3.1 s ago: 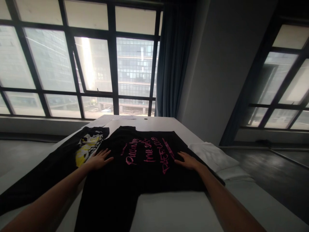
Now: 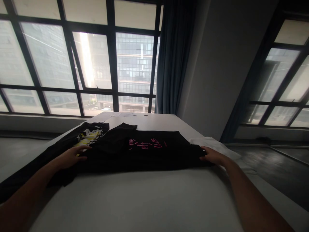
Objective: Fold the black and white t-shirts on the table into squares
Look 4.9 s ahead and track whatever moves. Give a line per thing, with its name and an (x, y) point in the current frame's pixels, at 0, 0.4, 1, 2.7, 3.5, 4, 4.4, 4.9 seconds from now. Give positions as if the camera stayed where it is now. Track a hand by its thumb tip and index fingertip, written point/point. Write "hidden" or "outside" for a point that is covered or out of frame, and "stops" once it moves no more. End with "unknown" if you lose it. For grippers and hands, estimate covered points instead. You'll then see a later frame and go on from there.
black t-shirt with pink lettering: (144, 151) (144, 156) (143, 155) (141, 153) (142, 153) (142, 153) (143, 154) (143, 158)
left hand: (88, 158)/(91, 149) (92, 165)/(98, 150) (94, 148)/(96, 141) unknown
right hand: (200, 159)/(195, 151) (194, 157)/(191, 148) (195, 154)/(192, 146) (185, 147)/(185, 145) (173, 160)/(172, 150) (173, 161)/(173, 150) (173, 161)/(173, 150) (174, 155)/(174, 151)

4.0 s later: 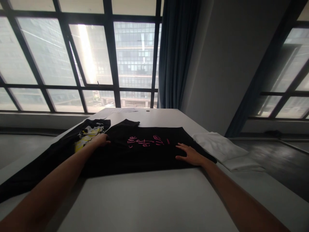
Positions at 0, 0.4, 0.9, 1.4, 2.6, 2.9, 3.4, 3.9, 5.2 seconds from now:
black t-shirt with pink lettering: (144, 150) (144, 150) (145, 154) (144, 154) (139, 154) (142, 153) (141, 154) (144, 155) (146, 154)
left hand: (110, 141)/(110, 138) (112, 133)/(113, 131) (125, 123)/(122, 123) (122, 115)/(121, 115) (97, 154)/(100, 158) (102, 161)/(107, 153) (115, 136)/(116, 133) (114, 134)/(115, 135) (118, 149)/(123, 142)
right hand: (175, 157)/(175, 146) (175, 158)/(175, 146) (175, 151)/(176, 147) (176, 151)/(176, 147) (178, 153)/(176, 148) (177, 152)/(176, 148) (167, 138)/(161, 133) (178, 141)/(181, 140) (182, 141)/(179, 138)

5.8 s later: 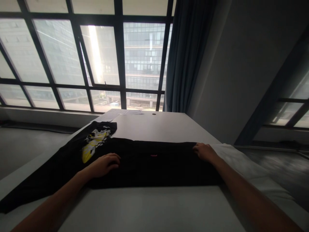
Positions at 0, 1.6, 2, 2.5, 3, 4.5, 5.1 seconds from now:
black t-shirt with pink lettering: (154, 163) (154, 164) (156, 170) (155, 170) (156, 168) (154, 169) (156, 163)
right hand: (198, 150)/(194, 150) (226, 178)/(224, 170) (216, 168)/(213, 163) (213, 169)/(211, 165) (200, 158)/(196, 153) (183, 162)/(181, 157) (189, 160)/(187, 161)

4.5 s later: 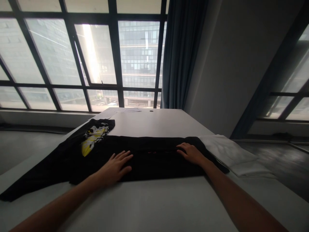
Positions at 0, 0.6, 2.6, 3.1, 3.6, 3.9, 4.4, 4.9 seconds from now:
black t-shirt with pink lettering: (151, 158) (153, 153) (142, 164) (140, 156) (152, 151) (151, 153) (152, 155) (155, 153)
left hand: (127, 164)/(131, 153) (132, 162)/(139, 157) (114, 131)/(113, 134) (119, 129)/(121, 126) (141, 127)/(139, 122) (135, 137)/(131, 136) (145, 150)/(142, 148) (144, 159)/(141, 145)
right hand: (178, 151)/(176, 147) (184, 150)/(182, 151) (149, 139)/(152, 142) (148, 128)/(145, 126) (162, 129)/(164, 127) (161, 143)/(162, 138) (158, 162)/(157, 151) (167, 156)/(164, 152)

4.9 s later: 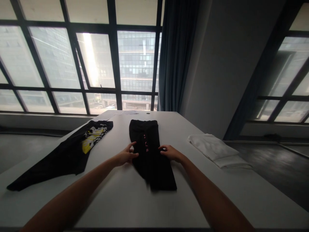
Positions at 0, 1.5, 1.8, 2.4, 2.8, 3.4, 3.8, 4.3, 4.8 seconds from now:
black t-shirt with pink lettering: (149, 150) (143, 157) (143, 157) (143, 157) (143, 157) (143, 157) (143, 158) (143, 161) (141, 149)
left hand: (139, 154)/(137, 142) (125, 156)/(127, 154) (128, 177)/(136, 161) (137, 194)/(142, 183) (136, 187)/(139, 186) (116, 169)/(125, 169) (118, 166)/(126, 166) (118, 183)/(132, 175) (123, 148)/(125, 151)
right hand: (160, 152)/(157, 149) (160, 156)/(161, 156) (152, 171)/(148, 157) (149, 179)/(145, 172) (146, 175)/(146, 174) (174, 168)/(161, 154) (169, 166)/(161, 170) (168, 174)/(161, 171) (157, 146)/(159, 150)

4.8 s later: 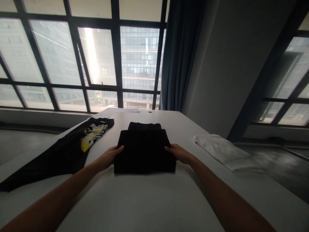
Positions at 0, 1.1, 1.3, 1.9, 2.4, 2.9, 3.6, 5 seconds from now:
black t-shirt with pink lettering: (144, 150) (144, 156) (144, 154) (147, 170) (145, 160) (143, 157) (144, 151) (150, 165)
left hand: (126, 147)/(127, 150) (120, 168)/(128, 159) (131, 156)/(131, 151) (119, 201)/(116, 209) (125, 149)/(124, 149) (122, 146)/(122, 148) (126, 153)/(124, 141) (119, 169)/(124, 169)
right hand: (163, 146)/(164, 151) (170, 163)/(167, 167) (159, 149)/(158, 152) (187, 197)/(178, 190) (172, 179)/(157, 166) (163, 180)/(150, 168) (163, 158)/(163, 148) (180, 169)/(174, 169)

